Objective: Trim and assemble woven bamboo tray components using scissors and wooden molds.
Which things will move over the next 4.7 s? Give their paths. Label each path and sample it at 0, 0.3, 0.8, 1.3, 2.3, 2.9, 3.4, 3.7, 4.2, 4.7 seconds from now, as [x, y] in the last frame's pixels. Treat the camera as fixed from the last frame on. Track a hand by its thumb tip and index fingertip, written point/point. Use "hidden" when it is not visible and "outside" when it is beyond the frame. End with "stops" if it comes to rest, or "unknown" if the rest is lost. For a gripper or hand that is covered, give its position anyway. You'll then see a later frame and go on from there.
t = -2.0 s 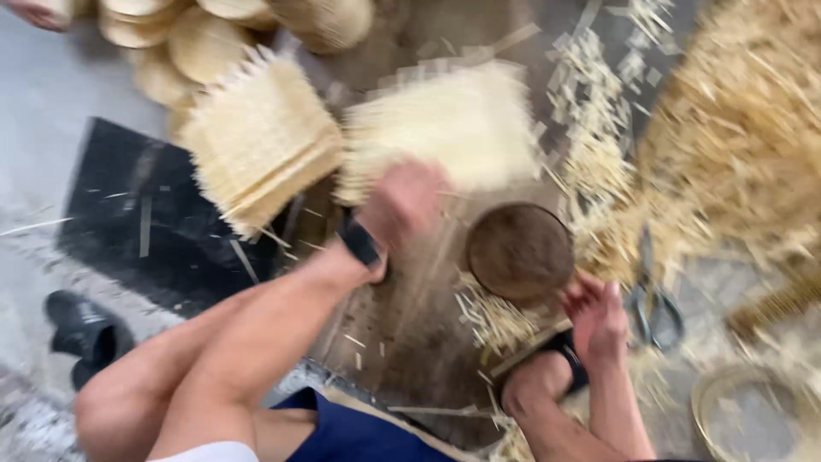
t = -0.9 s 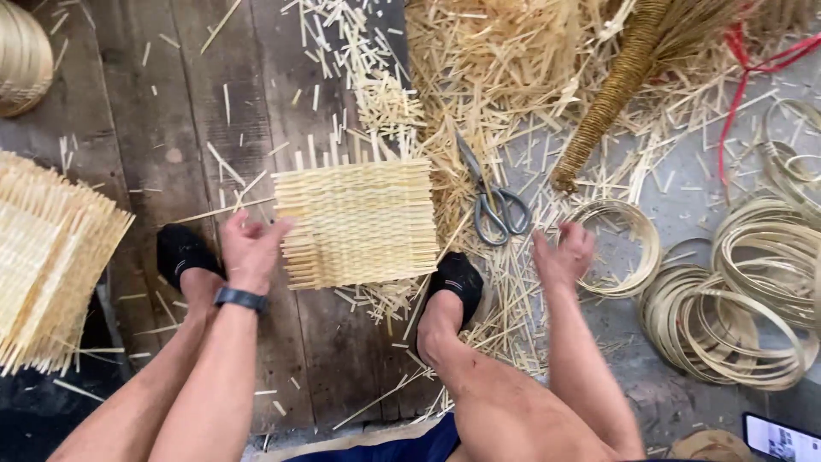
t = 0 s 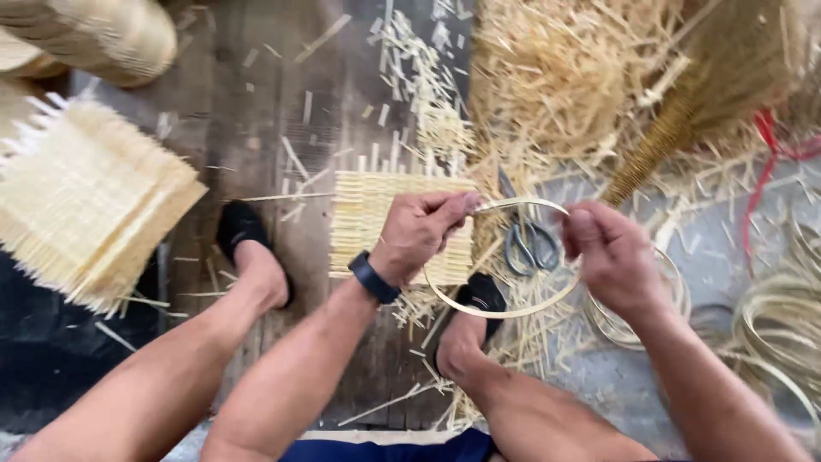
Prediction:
thin bamboo ring: [503, 257] [493, 295] [498, 307] [440, 248] [404, 221] [405, 226] [410, 224] [409, 228] [409, 243] [411, 239]
left hand: [472, 203]/[481, 202] [433, 209]/[434, 238] [395, 194]/[405, 252] [369, 179]/[396, 223] [340, 206]/[338, 194] [352, 227]/[349, 216] [356, 230]/[352, 223] [350, 225]/[345, 218] [384, 200]/[396, 193] [392, 187]/[391, 190]
right hand: [572, 216]/[559, 222] [457, 242]/[461, 226] [418, 240]/[422, 241] [446, 192]/[450, 169] [444, 221]/[451, 213] [449, 232]/[456, 224] [452, 231]/[459, 224] [455, 236]/[460, 230] [395, 287]/[390, 310] [391, 284]/[391, 294]

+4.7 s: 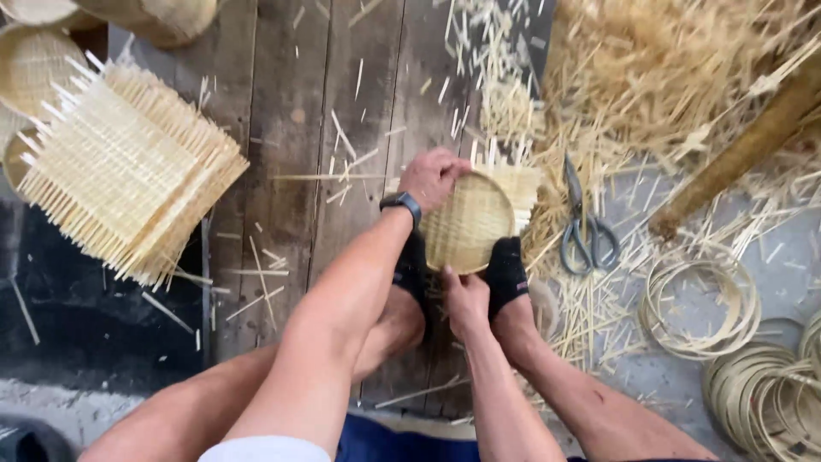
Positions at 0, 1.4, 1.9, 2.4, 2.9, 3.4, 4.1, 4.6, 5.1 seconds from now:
woven bamboo mat: [467, 221] [478, 215] [474, 240] [512, 215] [540, 192] [515, 212] [495, 228] [502, 211] [505, 215]
thin bamboo ring: [467, 222] [467, 225] [469, 239] hidden hidden hidden hidden hidden hidden
round dark wooden mold: hidden hidden hidden [479, 197] [476, 208] [473, 217] [470, 224] [473, 219] [478, 222]
large metal scissors: [581, 221] [581, 221] [581, 221] [581, 221] [595, 241] [556, 222] [567, 226] [560, 219] [561, 214]
left hand: [464, 167]/[461, 169] [420, 181]/[411, 198] [443, 192]/[427, 161] [447, 239]/[471, 223] [493, 237]/[472, 172] [498, 239]/[473, 184] [464, 258]/[501, 203] [497, 248]/[468, 186] [492, 261]/[498, 199]
right hand: [446, 268]/[443, 278] [451, 159]/[468, 161] [529, 179]/[541, 166] [641, 285]/[642, 282] [579, 266]/[591, 253] [535, 249]/[565, 233] [560, 241]/[575, 234] [544, 244]/[573, 226] [545, 237]/[575, 216]

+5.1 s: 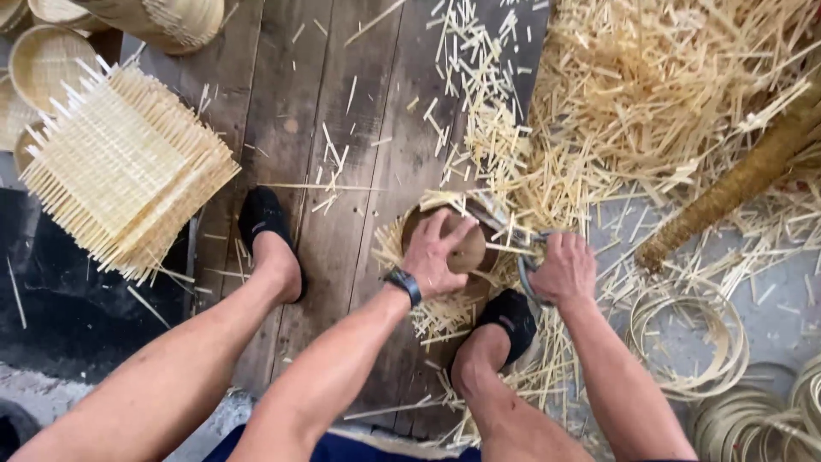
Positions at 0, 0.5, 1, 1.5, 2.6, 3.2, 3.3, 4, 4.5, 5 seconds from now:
woven bamboo mat: [443, 244] [438, 237] [441, 237] [440, 244] [445, 246] [447, 253] [449, 251] [443, 260] [453, 256] [456, 250]
round dark wooden mold: [452, 241] [447, 238] [442, 240] [442, 243] [447, 248] [447, 254] [449, 254] [443, 260] [454, 254] [455, 247]
large metal scissors: [522, 241] [517, 239] [527, 248] [519, 243] [531, 256] [576, 243] [581, 240] [584, 252] stops
left hand: [463, 281]/[472, 220] [456, 275]/[457, 212] [437, 278]/[465, 231] [458, 277]/[447, 215] [444, 284]/[474, 236] [468, 232]/[446, 187] [471, 221]/[458, 198] [427, 195]/[427, 192] [418, 245]/[406, 238] [432, 271]/[435, 266]
right hand: [523, 259]/[556, 241] [526, 259]/[551, 247] [537, 257]/[553, 251] [531, 266]/[549, 246] [541, 265]/[557, 262] [556, 267]/[598, 262] [549, 268]/[574, 256] [488, 270]/[499, 278] [494, 274]/[499, 278] [492, 276]/[487, 284]

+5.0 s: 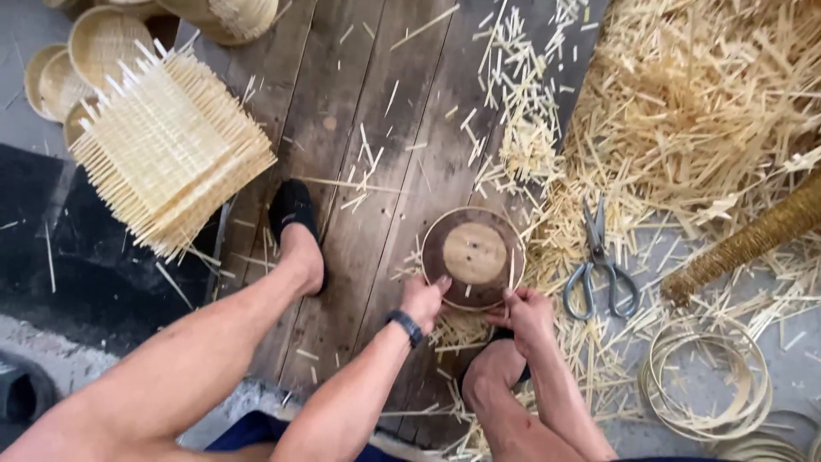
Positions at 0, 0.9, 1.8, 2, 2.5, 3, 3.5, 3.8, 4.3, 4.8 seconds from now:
woven bamboo mat: [473, 259] [511, 220] outside outside outside outside outside hidden hidden hidden
thin bamboo ring: [473, 259] [512, 218] outside outside outside outside hidden hidden hidden hidden
round dark wooden mold: [473, 257] [497, 257] [541, 298] [510, 279] [483, 241] [481, 235] [480, 227] hidden hidden hidden
woven bamboo mat: hidden hidden hidden hidden [157, 150] [156, 156] [156, 44] [468, 237] [483, 237] [488, 215]
left hand: [448, 278]/[451, 273] [490, 229]/[490, 206] [452, 149]/[458, 169] [491, 265]/[487, 287] [271, 166]/[223, 121] [203, 187]/[183, 164] [179, 100]/[180, 119] [457, 289]/[449, 292] [425, 232]/[420, 224] [404, 203]/[385, 188]
right hand: [508, 289]/[502, 297] [495, 255]/[497, 242] [574, 318]/[550, 297] [547, 299]/[524, 282] [514, 271]/[506, 271] [516, 273]/[504, 284] [550, 266]/[532, 279] [543, 248]/[525, 253] [521, 267]/[526, 263] [694, 386]/[698, 387]

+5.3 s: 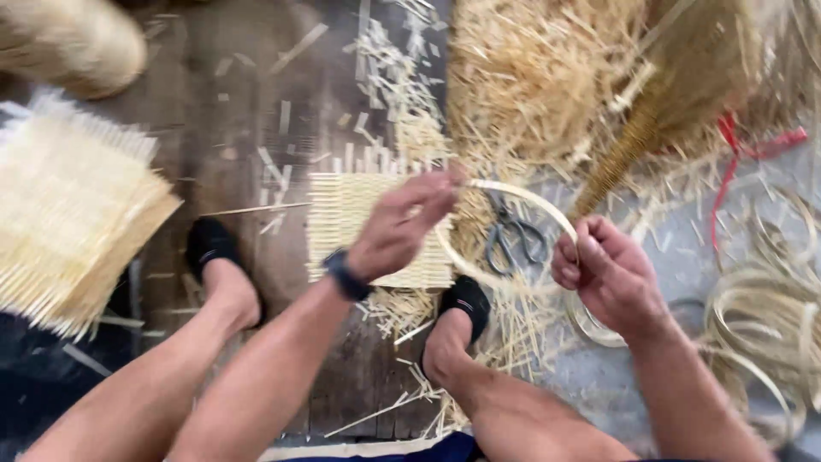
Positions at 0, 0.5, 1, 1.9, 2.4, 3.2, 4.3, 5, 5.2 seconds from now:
woven bamboo mat: [378, 227] [378, 227] [378, 227] [378, 227] [378, 227] [390, 235] [390, 239] [369, 249] [371, 249]
thin bamboo ring: [505, 236] [419, 257] [414, 296] [387, 238] [376, 220] [388, 241] [387, 248] [371, 250] [373, 250]
left hand: [449, 199]/[462, 200] [394, 201]/[401, 206] [347, 167]/[362, 234] [327, 180]/[322, 203] [313, 200]/[321, 199] [340, 244]/[334, 237] [363, 209]/[357, 201] [364, 197]/[370, 196] [370, 194]/[370, 198]
right hand: [590, 237]/[587, 241] [423, 206]/[416, 183] [387, 233]/[373, 226] [442, 178]/[449, 212] [422, 216]/[428, 211] [435, 223]/[439, 223] [404, 274]/[416, 285] [377, 200]/[379, 189] [385, 194]/[385, 194]

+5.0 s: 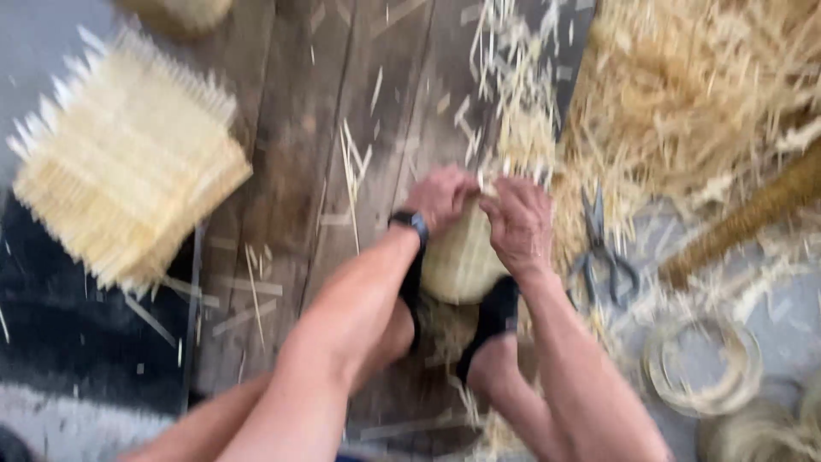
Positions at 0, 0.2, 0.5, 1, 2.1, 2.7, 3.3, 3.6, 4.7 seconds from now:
round dark wooden mold: hidden hidden hidden [494, 250] [480, 248] [480, 257] [489, 271] [485, 255] [483, 274]
large metal scissors: [599, 254] [599, 254] [599, 254] [599, 254] [609, 277] [580, 320] [554, 277] [568, 277] [562, 285]
woven bamboo mat: [464, 250] [462, 228] [478, 255] [590, 328] [556, 287] [530, 290] [543, 300] [562, 284] [558, 304]
left hand: [465, 186]/[470, 185] [470, 183]/[466, 185] [462, 177]/[451, 176] [479, 290]/[502, 269] [493, 301]/[516, 232] [494, 295]/[507, 239] [487, 308]/[520, 260] [500, 301]/[507, 241] [485, 307]/[512, 249]
right hand: [491, 201]/[497, 189] [489, 187]/[488, 186] [515, 189]/[512, 183] [610, 325]/[623, 308] [576, 290]/[582, 292] [555, 315]/[567, 329] [551, 290]/[581, 284] [569, 295]/[591, 289] [568, 290]/[582, 279]

